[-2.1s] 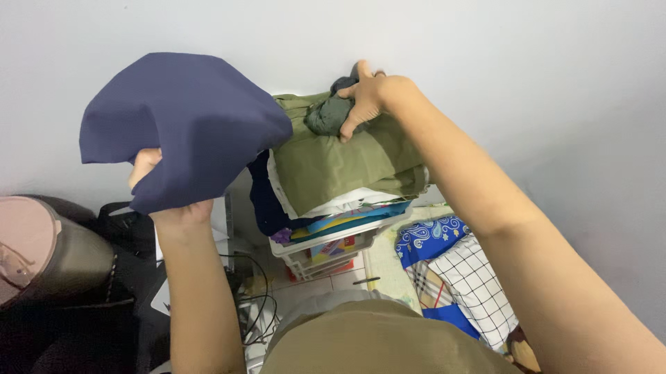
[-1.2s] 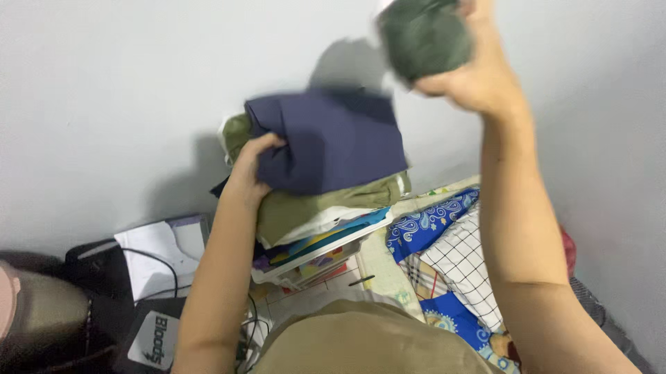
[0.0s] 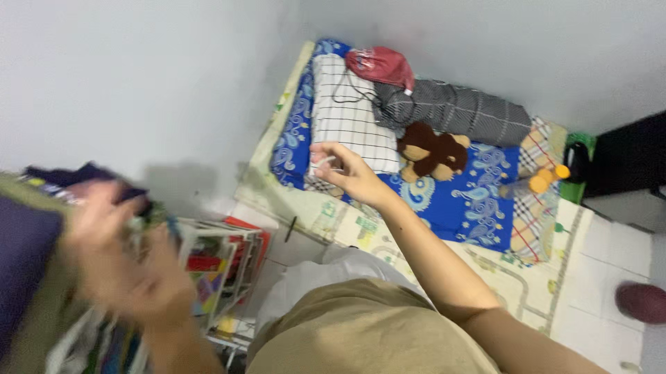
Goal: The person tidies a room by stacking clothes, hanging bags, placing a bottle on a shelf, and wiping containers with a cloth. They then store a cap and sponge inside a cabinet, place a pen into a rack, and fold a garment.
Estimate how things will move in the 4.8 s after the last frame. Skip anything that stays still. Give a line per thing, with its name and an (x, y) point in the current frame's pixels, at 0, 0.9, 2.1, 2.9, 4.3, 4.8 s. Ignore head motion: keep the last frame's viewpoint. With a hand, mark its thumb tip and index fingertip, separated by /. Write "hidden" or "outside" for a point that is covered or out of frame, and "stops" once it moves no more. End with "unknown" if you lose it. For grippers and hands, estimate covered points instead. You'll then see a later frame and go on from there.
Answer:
maroon drawstring bag: (381, 66) (381, 66) (376, 29) (425, 42) outside outside
left hand: (165, 231)/(140, 208) (348, 135)/(347, 129) (334, 112)/(332, 109) (418, 96)/(409, 68) outside outside
right hand: (317, 176)/(311, 151) (388, 145)/(385, 145) (368, 69)/(365, 72) (421, 55)/(417, 66) outside outside

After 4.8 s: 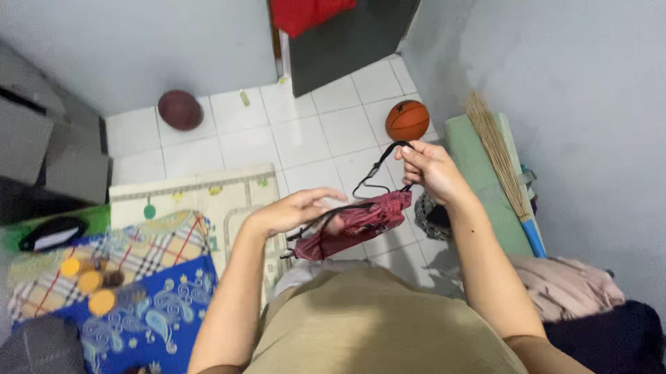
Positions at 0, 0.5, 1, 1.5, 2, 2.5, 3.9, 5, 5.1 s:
maroon drawstring bag: (352, 224) (362, 85) outside outside outside outside outside hidden hidden
left hand: (326, 216)/(342, 191) (372, 48)/(386, 30) outside outside outside outside outside (227, 96)/(223, 94) (230, 103)/(226, 100)
right hand: (405, 148)/(401, 158) (379, 50)/(371, 58) outside outside outside outside outside (257, 98)/(253, 95) (255, 97)/(251, 90)

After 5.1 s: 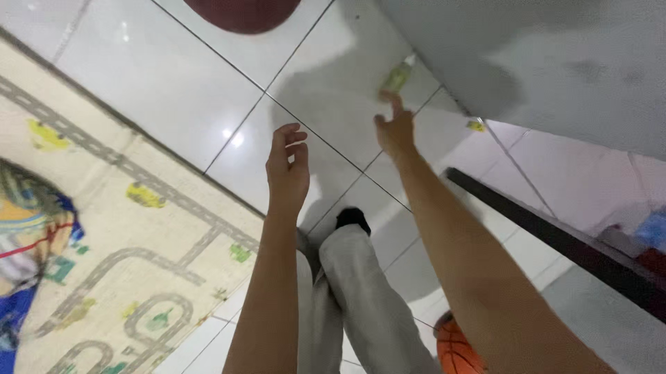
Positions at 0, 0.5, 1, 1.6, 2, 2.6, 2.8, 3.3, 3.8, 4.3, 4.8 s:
small green bottle with white cap: (398, 77) (370, 102) outside hidden hidden hidden hidden hidden hidden hidden hidden
left hand: (299, 144)/(298, 127) (294, 158)/(292, 143) outside/(100, 344) unknown
right hand: (377, 115)/(386, 89) (362, 124)/(359, 122) outside/(111, 367) unknown

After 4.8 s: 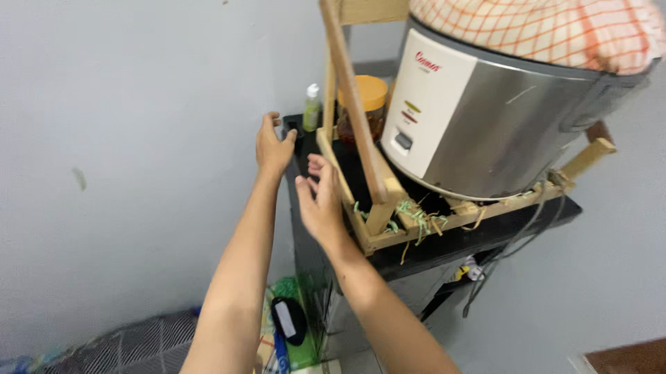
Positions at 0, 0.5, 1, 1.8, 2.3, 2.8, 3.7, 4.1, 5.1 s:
left hand: (296, 136)/(278, 118) outside outside unknown
right hand: (300, 179)/(311, 157) (272, 332)/(265, 301) outside unknown

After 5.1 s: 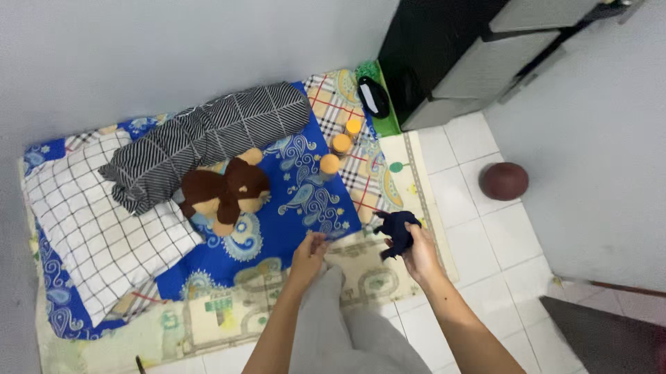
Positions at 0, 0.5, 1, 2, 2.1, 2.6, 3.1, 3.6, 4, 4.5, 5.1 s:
small dark navy wiping cloth: (396, 232) (372, 190) (371, 185) (363, 148) (372, 150) (408, 169) (410, 183) (416, 191) (403, 183) (446, 163) (409, 196)
tall clear jar with orange lid: (329, 167) (329, 167) (336, 156) (380, 145) (381, 157) (404, 192) (404, 199) (424, 221) (440, 206) (439, 209) (414, 216)
left hand: (325, 242)/(326, 236) (332, 195)/(320, 180) (344, 163)/(324, 149) (385, 172)/(363, 131) (393, 178)/(368, 130) (410, 217)/(396, 166) (404, 234)/(396, 174) (426, 251)/(420, 188) (434, 252)/(434, 185) (435, 238)/(436, 181) (413, 247)/(398, 201)
right hand: (406, 218)/(397, 215) (375, 164)/(369, 164) (372, 158)/(365, 159) (391, 164)/(373, 141) (416, 175)/(394, 157) (457, 221)/(441, 209) (453, 245)/(440, 227) (477, 271)/(467, 246) (468, 248)/(459, 225) (509, 212)/(485, 188) (415, 227)/(440, 215)

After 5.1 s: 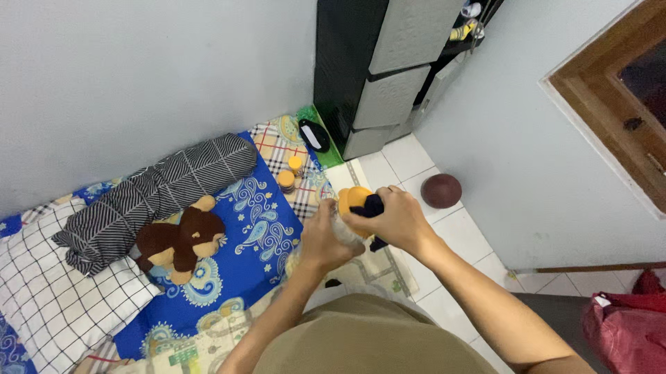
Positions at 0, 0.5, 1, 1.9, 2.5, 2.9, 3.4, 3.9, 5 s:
small dark navy wiping cloth: (371, 211) (379, 201) (382, 203) (413, 231) (506, 192) (513, 133) (543, 54) outside outside
tall clear jar with orange lid: (350, 213) (355, 208) (355, 206) (372, 209) (434, 179) (484, 159) (519, 76) outside outside
left hand: (361, 248)/(335, 204) (361, 235)/(340, 190) (356, 240)/(341, 191) (371, 237)/(364, 192) (439, 209)/(420, 154) (507, 186)/(493, 144) (528, 99)/(516, 52) outside outside
right hand: (348, 221)/(377, 208) (369, 227)/(377, 191) (359, 210)/(370, 193) (380, 236)/(383, 180) (521, 185)/(493, 163) (532, 132)/(515, 113) (550, 48)/(546, 34) outside outside

